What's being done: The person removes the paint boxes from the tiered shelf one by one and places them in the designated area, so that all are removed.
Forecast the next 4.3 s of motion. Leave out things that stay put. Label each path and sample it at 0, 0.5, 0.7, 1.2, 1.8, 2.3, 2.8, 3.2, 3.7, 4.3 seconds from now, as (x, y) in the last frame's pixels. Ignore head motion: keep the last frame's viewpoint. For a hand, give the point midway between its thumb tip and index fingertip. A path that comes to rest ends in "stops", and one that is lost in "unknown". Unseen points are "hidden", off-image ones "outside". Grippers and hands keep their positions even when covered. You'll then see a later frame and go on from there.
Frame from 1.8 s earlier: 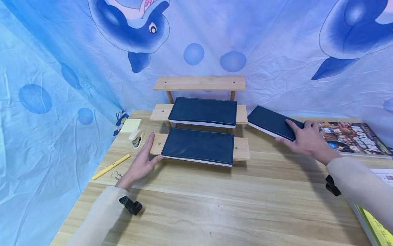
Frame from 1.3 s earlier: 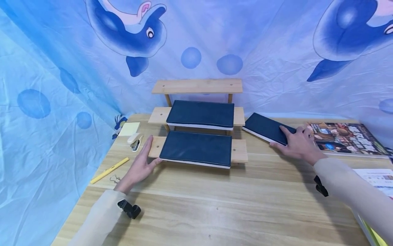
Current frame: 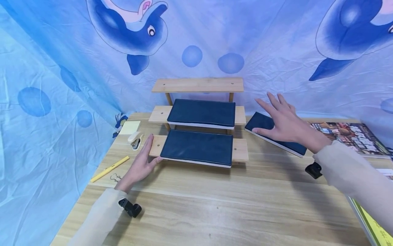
dark blue flat paint box: (202, 113) (202, 113) (202, 113) (201, 113) (201, 113) (203, 111) (217, 112) (242, 117) (271, 134) (293, 157)
right hand: (253, 114) (222, 110) (209, 109) (194, 116) (194, 116) (195, 115) (209, 116) (234, 122) (265, 139) (286, 165)

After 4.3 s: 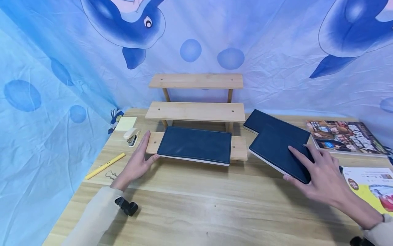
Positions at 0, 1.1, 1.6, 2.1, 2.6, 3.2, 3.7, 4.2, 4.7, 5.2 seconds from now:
dark blue flat paint box: (293, 156) (292, 168) stops
dark blue flat paint box: (195, 145) (195, 145) (195, 145) (195, 145) (195, 145) (195, 145) (195, 144) (195, 145) (201, 142) (223, 149)
right hand: (285, 164) (281, 172) (281, 172) (250, 168) (209, 155) (192, 148) (191, 149) (191, 149) (196, 147) (221, 156)

